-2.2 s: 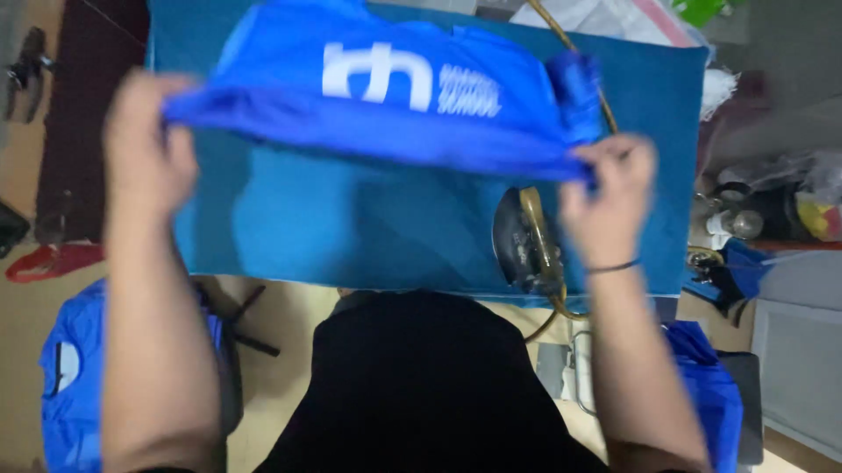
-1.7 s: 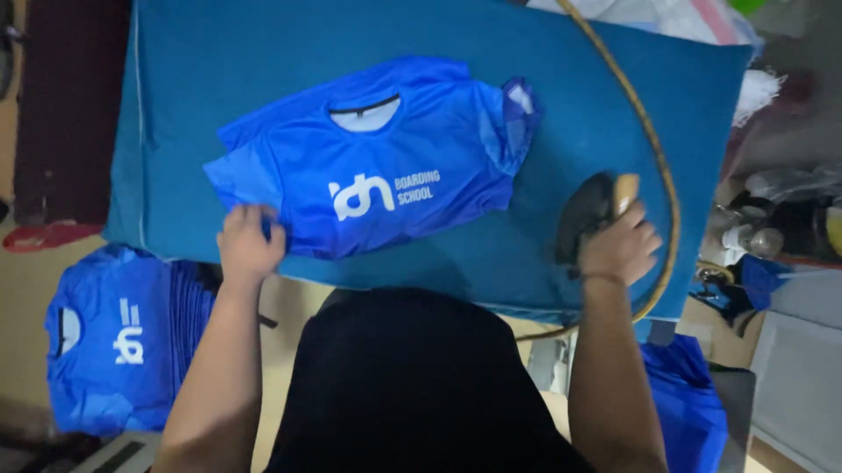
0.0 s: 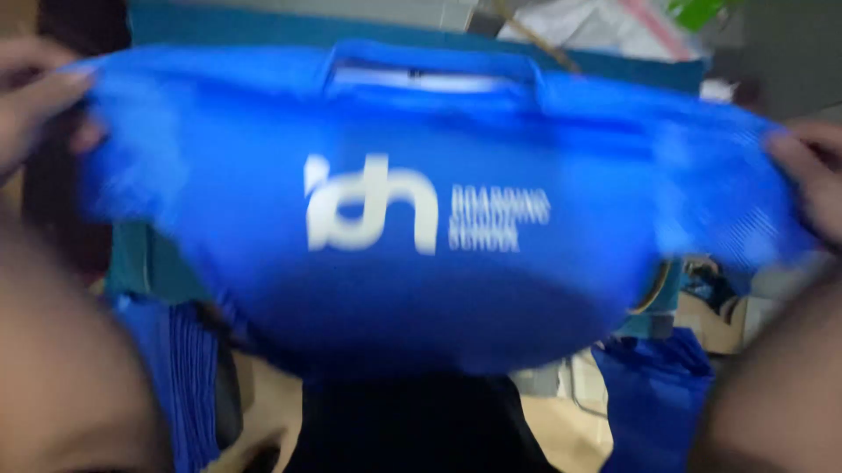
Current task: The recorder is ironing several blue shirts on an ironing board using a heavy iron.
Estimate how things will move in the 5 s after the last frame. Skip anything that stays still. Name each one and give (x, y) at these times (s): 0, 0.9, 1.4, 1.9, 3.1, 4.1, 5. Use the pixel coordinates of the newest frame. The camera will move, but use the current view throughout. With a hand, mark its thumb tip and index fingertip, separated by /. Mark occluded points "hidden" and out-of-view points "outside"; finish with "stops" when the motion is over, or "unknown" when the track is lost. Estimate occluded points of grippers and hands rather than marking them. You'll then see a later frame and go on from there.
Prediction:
blue T-shirt with white logo: (428, 217) (404, 205) (400, 251) (384, 257) (379, 234) (379, 242) (364, 228)
left hand: (80, 85)/(83, 101) (295, 284)/(298, 281) (298, 330)/(289, 333) (293, 296)/(258, 274) (174, 213)/(172, 216) (192, 197)/(194, 198) (454, 174)/(463, 159)
right hand: (772, 146)/(766, 154) (523, 293)/(521, 287) (500, 329)/(506, 329) (590, 199)/(616, 194) (578, 221)/(594, 224) (557, 231)/(569, 211) (546, 244)/(572, 220)

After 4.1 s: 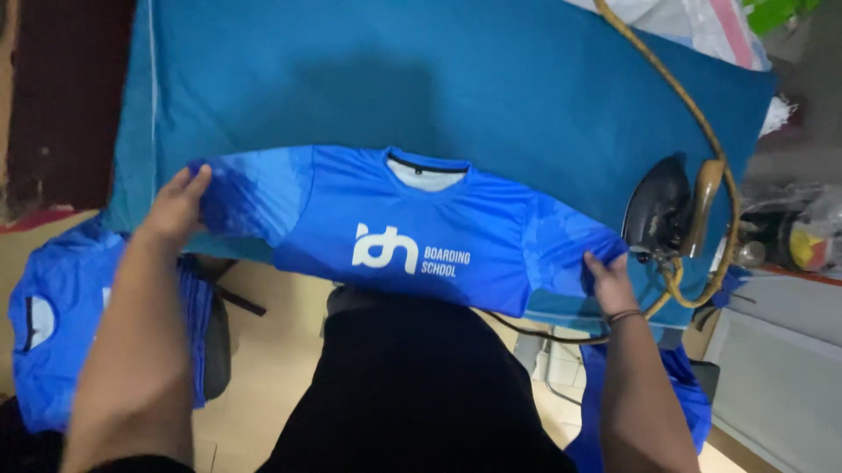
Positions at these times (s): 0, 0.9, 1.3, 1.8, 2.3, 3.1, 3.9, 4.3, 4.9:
blue T-shirt with white logo: (405, 243) (393, 228) (390, 224) (392, 224) (392, 215) (389, 217) (415, 233) (404, 247) (388, 284)
heavy iron with wooden handle: (671, 210) (671, 210) (671, 210) (671, 210) (609, 244) (555, 275) (509, 202) (478, 199) (425, 218)
left hand: (207, 170)/(206, 168) (496, 184)/(510, 170) (534, 194)/(530, 185) (533, 198)/(530, 187) (532, 188)/(528, 183) (533, 184)/(529, 180) (455, 153)/(449, 148) (382, 158)/(383, 150) (353, 181)/(349, 180)
right hand: (587, 254)/(599, 235) (575, 267)/(602, 244) (576, 271)/(611, 260) (565, 260)/(610, 241) (626, 276)/(652, 245) (573, 301)/(575, 293) (508, 217)/(515, 213) (478, 215)/(490, 212) (446, 246)/(444, 239)

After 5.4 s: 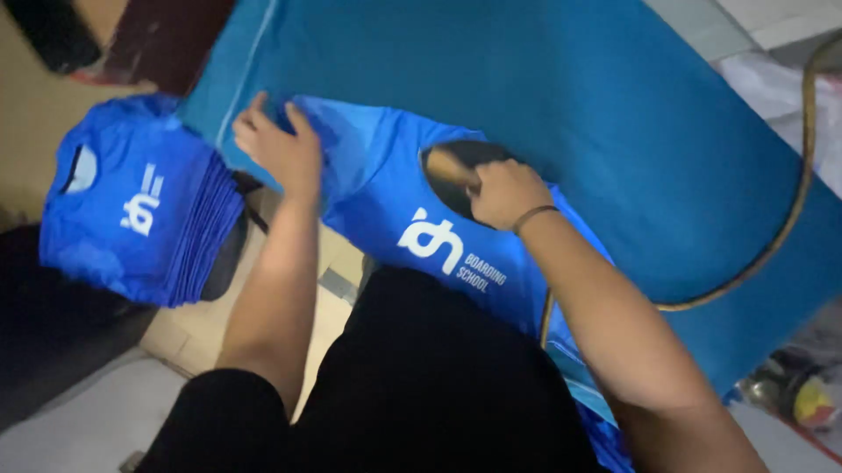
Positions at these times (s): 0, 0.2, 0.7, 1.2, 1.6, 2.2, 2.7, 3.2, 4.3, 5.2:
blue T-shirt with white logo: (434, 236) (441, 237) (432, 224) (460, 223) (440, 253) (476, 214) (476, 214) (476, 214) (476, 214) (487, 205)
heavy iron with wooden handle: (467, 177) (447, 190) (454, 177) (464, 152) (389, 160) (329, 164) (415, 158) (483, 136) (609, 237) (727, 362)
left hand: (296, 116)/(274, 100) (278, 125)/(265, 119) (284, 127)/(280, 128) (301, 129)/(287, 104) (294, 156)/(282, 147) (284, 182)/(234, 149) (296, 179)/(311, 95) (293, 181)/(323, 92) (529, 188)/(546, 138) (441, 76)/(433, 38)
right hand: (470, 191)/(481, 190) (449, 199)/(459, 199) (456, 187)/(458, 182) (470, 166)/(468, 160) (395, 178)/(390, 173) (340, 177)/(338, 176) (418, 166)/(423, 162) (490, 142)/(497, 142) (613, 258)/(617, 256) (699, 302)/(732, 288)

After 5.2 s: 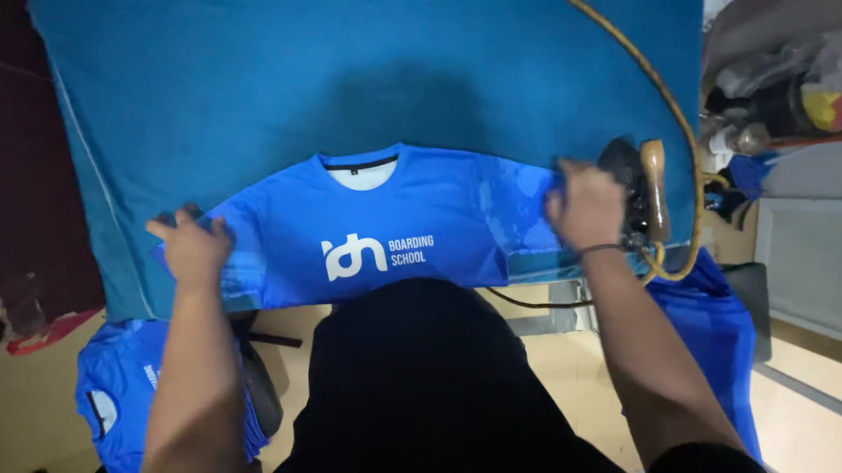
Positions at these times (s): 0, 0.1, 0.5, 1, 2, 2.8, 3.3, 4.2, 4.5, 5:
blue T-shirt with white logo: (375, 236) (377, 228) (397, 169) (388, 156) (375, 145) (378, 166) (385, 154) (427, 172) (426, 167) (396, 161)
heavy iron with wooden handle: (637, 194) (637, 194) (637, 194) (637, 194) (637, 194) (637, 194) (637, 194) (525, 287) (549, 221) (505, 167)
left hand: (213, 209)/(180, 190) (204, 218)/(188, 210) (112, 24)/(88, 18) (151, 55)/(169, 76) (266, 307)/(241, 305) (265, 326)/(241, 309) (326, 312)/(300, 274) (553, 114)/(557, 108) (562, 86)/(576, 66) (531, 334)/(561, 286)
right hand: (556, 195)/(571, 164) (533, 184)/(545, 163) outside outside/(562, 22) (500, 265)/(524, 258) (515, 294)/(514, 286) (539, 264)/(553, 263) (524, 311)/(534, 302) (550, 243)/(562, 243) (513, 186)/(525, 179)

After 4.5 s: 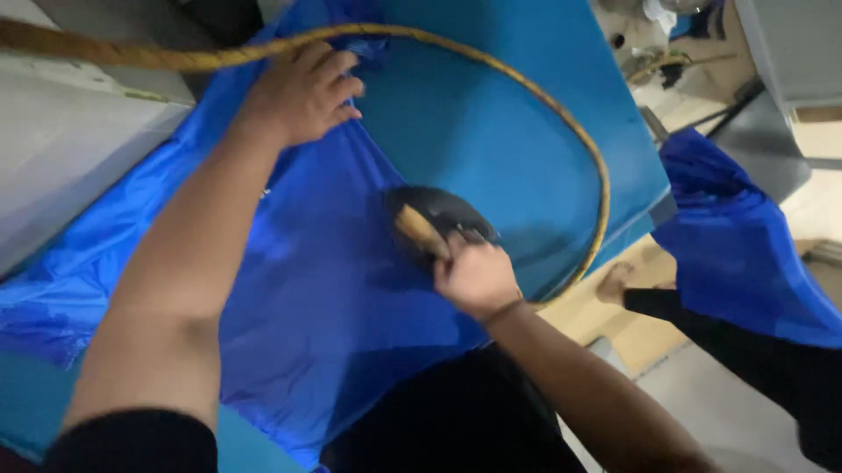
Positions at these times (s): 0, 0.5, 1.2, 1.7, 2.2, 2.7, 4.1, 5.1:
blue T-shirt with white logo: (303, 250) (268, 266) (268, 266) (268, 266) (268, 266) (268, 266) (291, 266) (300, 277)
heavy iron with wooden handle: (437, 230) (365, 208) (303, 394) (156, 299) (143, 327) (443, 272) (502, 232) (502, 232)
left hand: (355, 115)/(354, 90) (485, 341)/(483, 282) (323, 436)/(286, 406) (335, 453)/(290, 424) (327, 457)/(286, 428) (318, 460)/(293, 430) (256, 402)/(220, 404) (263, 375)/(230, 366)
right hand: (441, 257)/(454, 249) (379, 225)/(389, 208) (329, 406)/(329, 394) (176, 291)/(192, 271) (157, 313)/(177, 296) (450, 276)/(470, 260) (452, 248)/(446, 239) (419, 265)/(414, 230)

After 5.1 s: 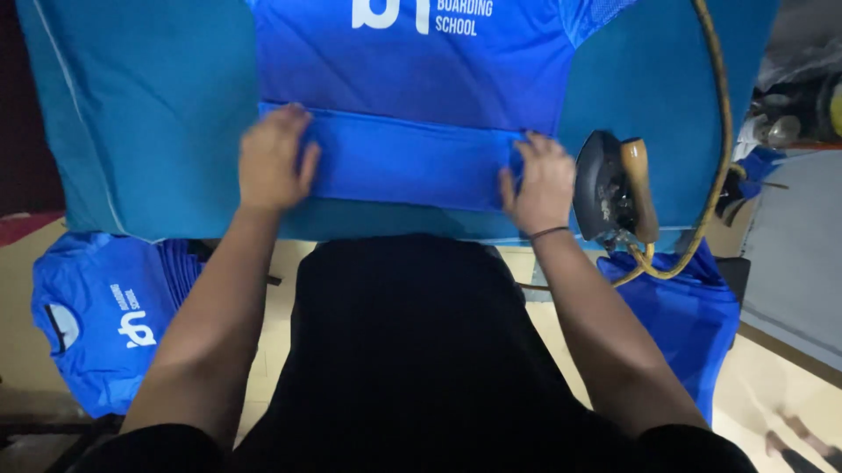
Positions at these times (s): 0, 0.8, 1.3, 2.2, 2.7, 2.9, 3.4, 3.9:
blue T-shirt with white logo: (410, 85) (404, 99) (401, 81) (410, 82) (410, 82) (410, 82) (410, 82) (395, 69)
heavy iron with wooden handle: (616, 191) (518, 199) (486, 175) (287, 155) (380, 167) (464, 172) (578, 178) (710, 181)
left hand: (305, 140)/(287, 104) (256, 133)/(244, 131) (251, 124)/(235, 117) (281, 225)/(258, 117) (281, 215)/(251, 105) (281, 214)/(251, 103) (300, 206)/(255, 115) (517, 140)/(531, 125)
right hand: (507, 167)/(532, 135) (535, 217)/(547, 182) (503, 193)/(502, 173) (309, 158)/(305, 144) (371, 158)/(391, 150) (477, 164)/(486, 151) (570, 174)/(582, 156) (604, 186)/(615, 175)

